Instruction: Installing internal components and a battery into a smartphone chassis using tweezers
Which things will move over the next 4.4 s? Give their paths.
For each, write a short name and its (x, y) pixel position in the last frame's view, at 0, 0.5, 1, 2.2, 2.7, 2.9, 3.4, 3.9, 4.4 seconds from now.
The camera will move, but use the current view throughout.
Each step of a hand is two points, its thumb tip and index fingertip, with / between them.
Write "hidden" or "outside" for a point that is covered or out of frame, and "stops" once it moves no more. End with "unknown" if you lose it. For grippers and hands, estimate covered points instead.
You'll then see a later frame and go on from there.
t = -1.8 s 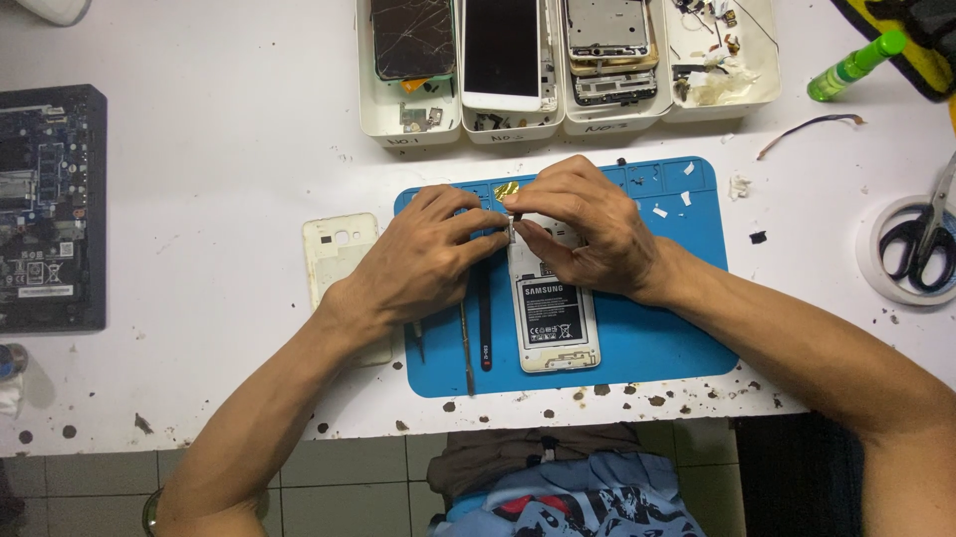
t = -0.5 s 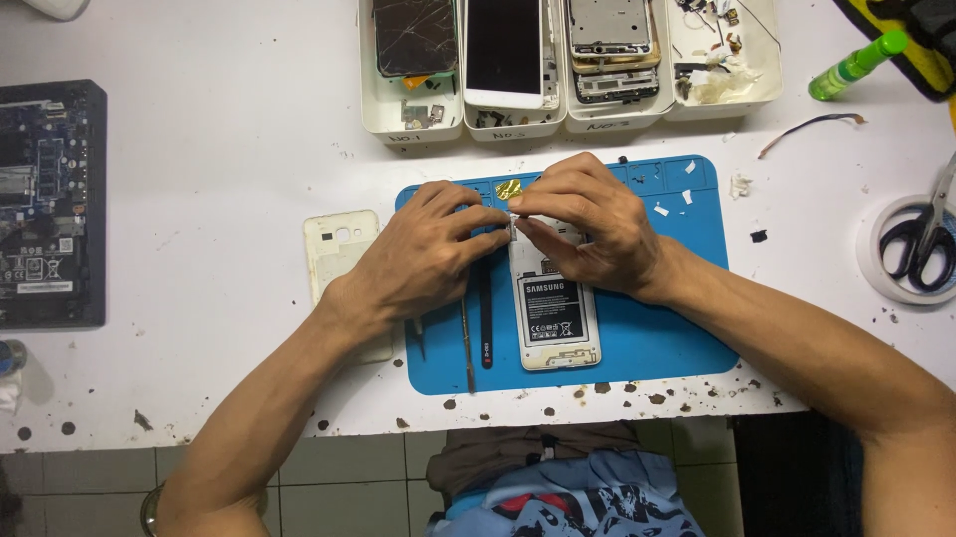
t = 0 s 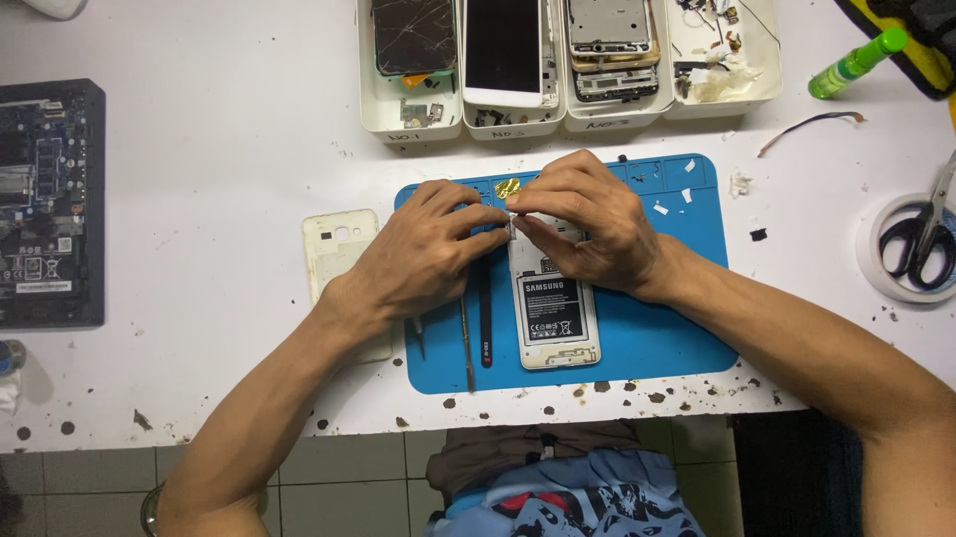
small black screwdriver: (515, 215) (515, 212) (515, 213) (576, 213) (638, 293) (644, 297) hidden hidden hidden
black tweezers: (485, 313) (485, 313) (485, 313) (485, 313) (485, 313) (490, 313) (545, 333) (605, 259) (572, 230)
left hand: (480, 234)/(504, 237) (481, 235)/(503, 240) (479, 235)/(503, 239) (451, 207)/(472, 194) (475, 251)/(499, 239) (487, 255)/(479, 257) (509, 305)/(506, 289) (457, 231)/(432, 223) (508, 303)/(519, 271)
right hand: (515, 214)/(506, 206) (518, 212)/(510, 201) (518, 213)/(510, 204) (586, 225)/(605, 208) (647, 309)/(654, 293) (646, 314)/(656, 282) (557, 361)/(535, 283) (598, 275)/(582, 242) (584, 246)/(568, 212)

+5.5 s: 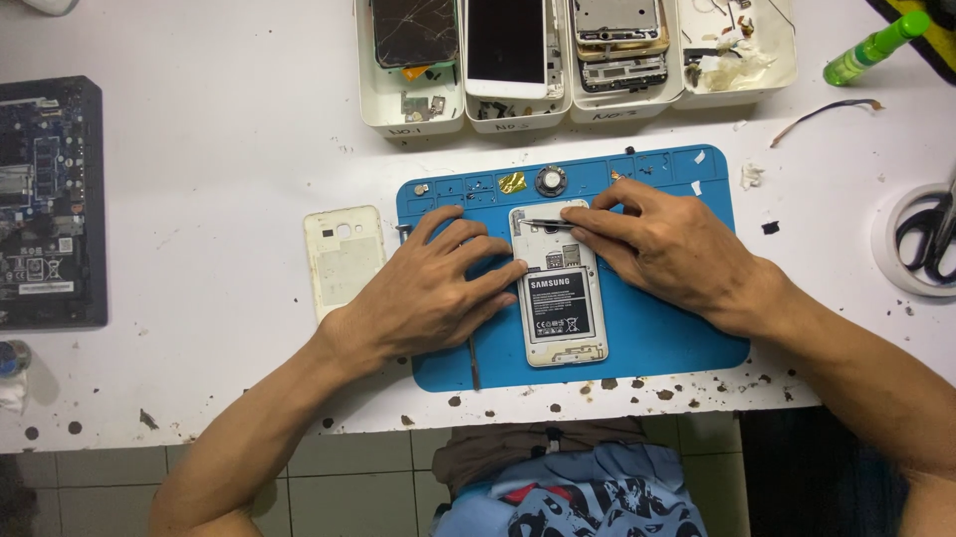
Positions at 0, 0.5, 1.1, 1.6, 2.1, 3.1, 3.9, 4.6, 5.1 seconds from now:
black tweezers: (571, 225) (571, 225) (606, 205) (615, 193) (575, 205) (455, 199) (640, 189) (648, 190) (508, 205)
left hand: (514, 302)/(523, 268) (516, 300)/(524, 267) (496, 278)/(503, 253) (427, 191)/(422, 197) (385, 169)/(384, 171) (367, 168)/(374, 163) (446, 278)/(467, 269) (446, 283)/(455, 291) (452, 289)/(452, 296)
right hand: (583, 241)/(566, 210) (582, 236)/(571, 212) (608, 216)/(602, 189) (623, 206)/(618, 180) (579, 218)/(570, 192) (473, 196)/(475, 194) (628, 195)/(628, 180) (641, 199)/(638, 178) (518, 217)/(513, 186)

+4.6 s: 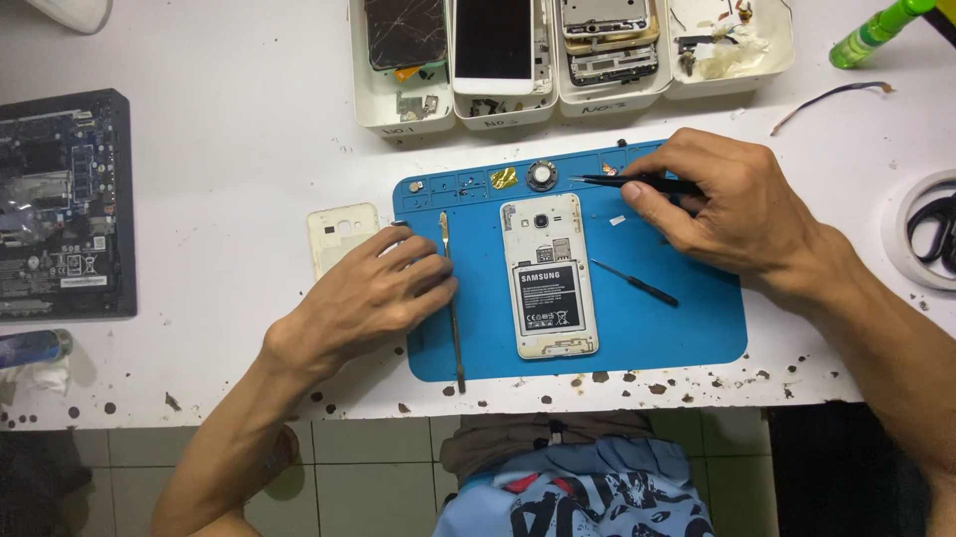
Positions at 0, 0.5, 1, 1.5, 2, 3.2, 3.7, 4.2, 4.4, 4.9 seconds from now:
black tweezers: (635, 183) (495, 203) (468, 204) (467, 206) (471, 193) (632, 207) (632, 215) (626, 213) (622, 213) (608, 203)
left hand: (439, 278)/(447, 285) (443, 284)/(443, 290) (434, 284)/(450, 290) (441, 286)/(449, 289) (439, 286)/(451, 290) (480, 248)/(518, 214) (465, 223)/(479, 225) (483, 228)/(463, 231) (474, 218)/(471, 221) (507, 272)/(512, 219)
right hand: (628, 192)/(626, 172) (507, 213)/(503, 182) (491, 196)/(497, 194) (487, 192)/(491, 192) (493, 183)/(502, 182) (635, 220)/(625, 194) (632, 231)/(624, 198) (626, 234)/(624, 200) (623, 237)/(625, 200) (576, 292)/(559, 214)

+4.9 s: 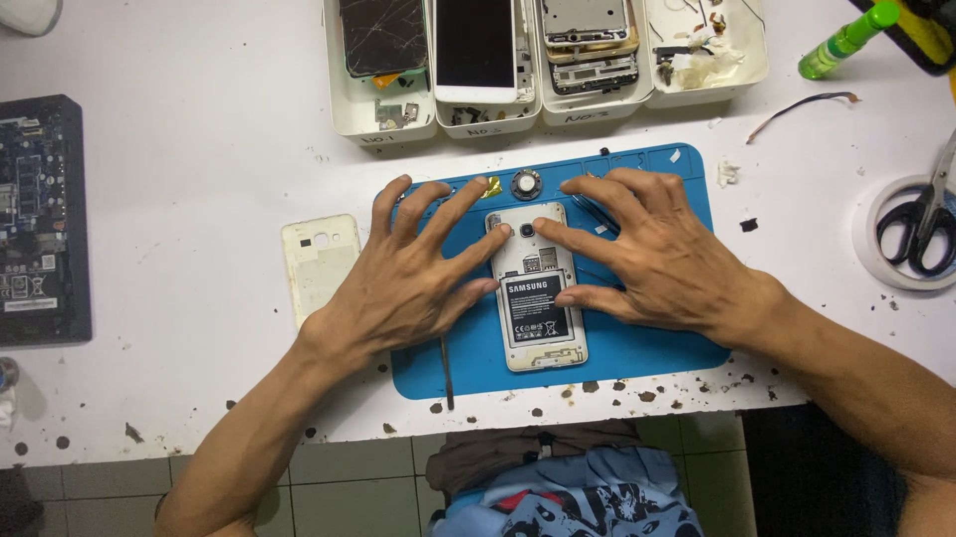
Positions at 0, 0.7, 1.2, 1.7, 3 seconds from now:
left hand: (495, 284)/(499, 229) (484, 273)/(477, 213) (489, 286)/(497, 224) (489, 286)/(497, 227) (487, 271)/(497, 236)
right hand: (565, 302)/(546, 223) (583, 269)/(580, 196) (571, 291)/(552, 227) (563, 286)/(552, 218) (562, 284)/(547, 226)

